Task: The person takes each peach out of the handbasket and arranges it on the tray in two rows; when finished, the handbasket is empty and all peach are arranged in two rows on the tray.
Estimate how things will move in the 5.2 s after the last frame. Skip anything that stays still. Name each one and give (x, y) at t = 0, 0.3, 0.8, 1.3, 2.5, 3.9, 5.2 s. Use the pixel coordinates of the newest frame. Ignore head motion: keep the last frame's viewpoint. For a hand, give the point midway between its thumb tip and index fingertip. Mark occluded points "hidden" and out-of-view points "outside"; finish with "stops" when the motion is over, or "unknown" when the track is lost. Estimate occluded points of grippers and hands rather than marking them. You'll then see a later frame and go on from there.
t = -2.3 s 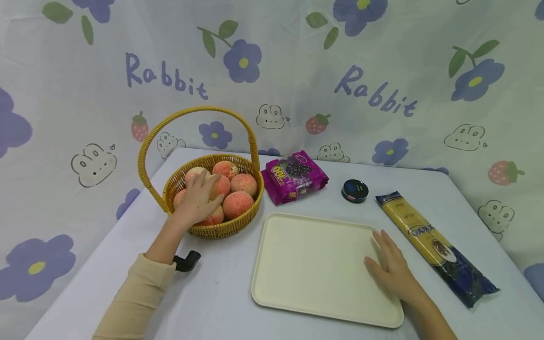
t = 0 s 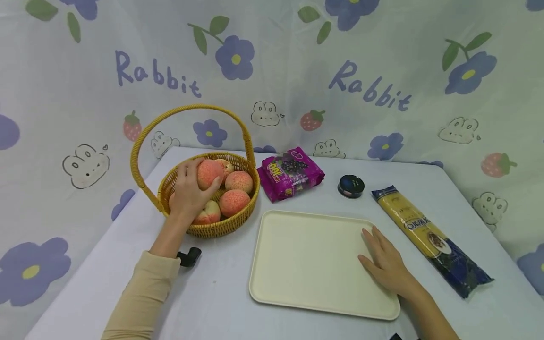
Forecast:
pink peach: (210, 175) (219, 175) (241, 177) (262, 180) (296, 196) (350, 226) (351, 238)
left hand: (204, 170) (216, 173) (238, 174) (261, 180) (299, 199) (355, 232) (353, 244)

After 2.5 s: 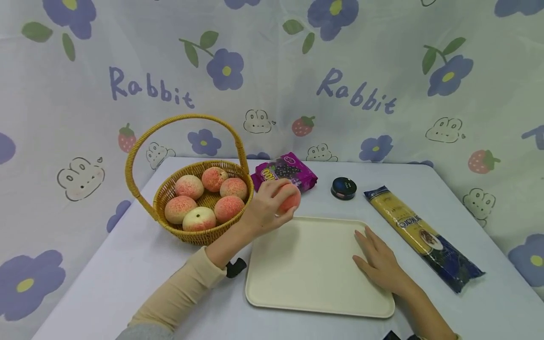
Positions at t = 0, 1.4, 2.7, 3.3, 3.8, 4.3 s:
pink peach: (287, 197) (342, 225) (344, 238) (340, 234) stops
left hand: (291, 201) (347, 231) (347, 244) (347, 245) (333, 229) (308, 213)

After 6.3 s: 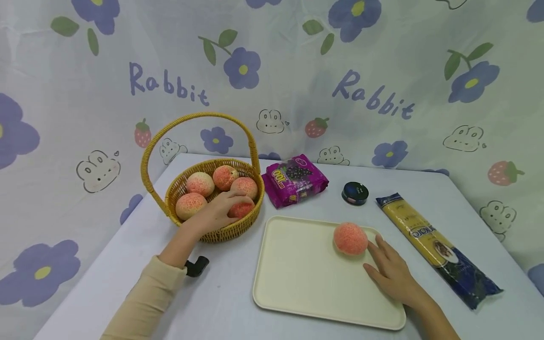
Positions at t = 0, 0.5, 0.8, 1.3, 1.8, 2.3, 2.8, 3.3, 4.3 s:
pink peach: (241, 208) (241, 209) (242, 209) (241, 207) (241, 200) (242, 198) (243, 191) (254, 188) (288, 202)
left hand: (240, 213) (244, 210) (244, 212) (242, 211) (241, 203) (242, 200) (243, 196) (256, 193) (292, 211)

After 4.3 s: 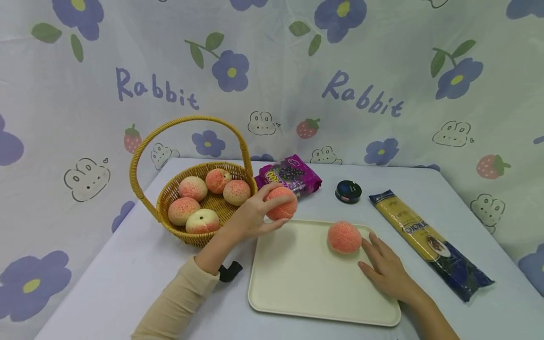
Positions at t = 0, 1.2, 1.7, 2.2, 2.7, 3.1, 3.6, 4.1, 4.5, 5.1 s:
pink peach: (280, 203) (306, 218) (312, 225) (313, 234) stops
left hand: (285, 212) (311, 228) (317, 234) (318, 234) (314, 234) (303, 228) (284, 220) (264, 215) (238, 218) (216, 221)

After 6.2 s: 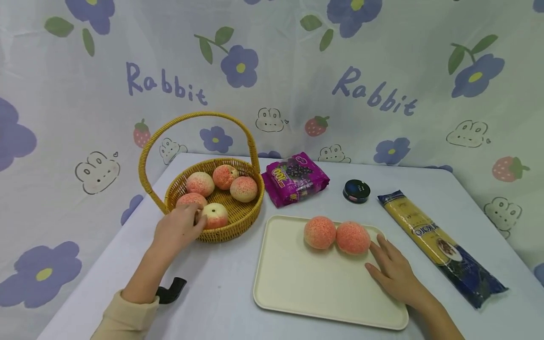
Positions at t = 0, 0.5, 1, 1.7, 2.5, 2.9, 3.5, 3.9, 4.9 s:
pink and cream peach: (213, 216) (223, 211) (237, 207) (241, 207) (225, 202) (225, 202) (230, 202) (231, 198) (228, 191)
left hand: (194, 219) (211, 212) (220, 208) (237, 212) (222, 205) (222, 204) (228, 204) (233, 201) (230, 192)

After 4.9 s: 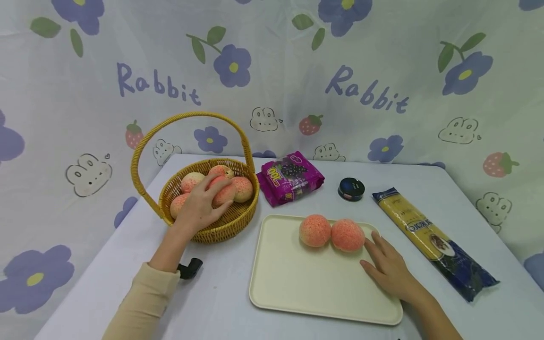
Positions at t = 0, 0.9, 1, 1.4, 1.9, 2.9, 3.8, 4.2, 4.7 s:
pink and cream peach: (222, 191) (252, 200) (254, 202) (268, 211) (281, 221) (285, 225) stops
left hand: (224, 192) (255, 204) (258, 206) (273, 217) (285, 228) (290, 233) (281, 224) (269, 211) (252, 194)

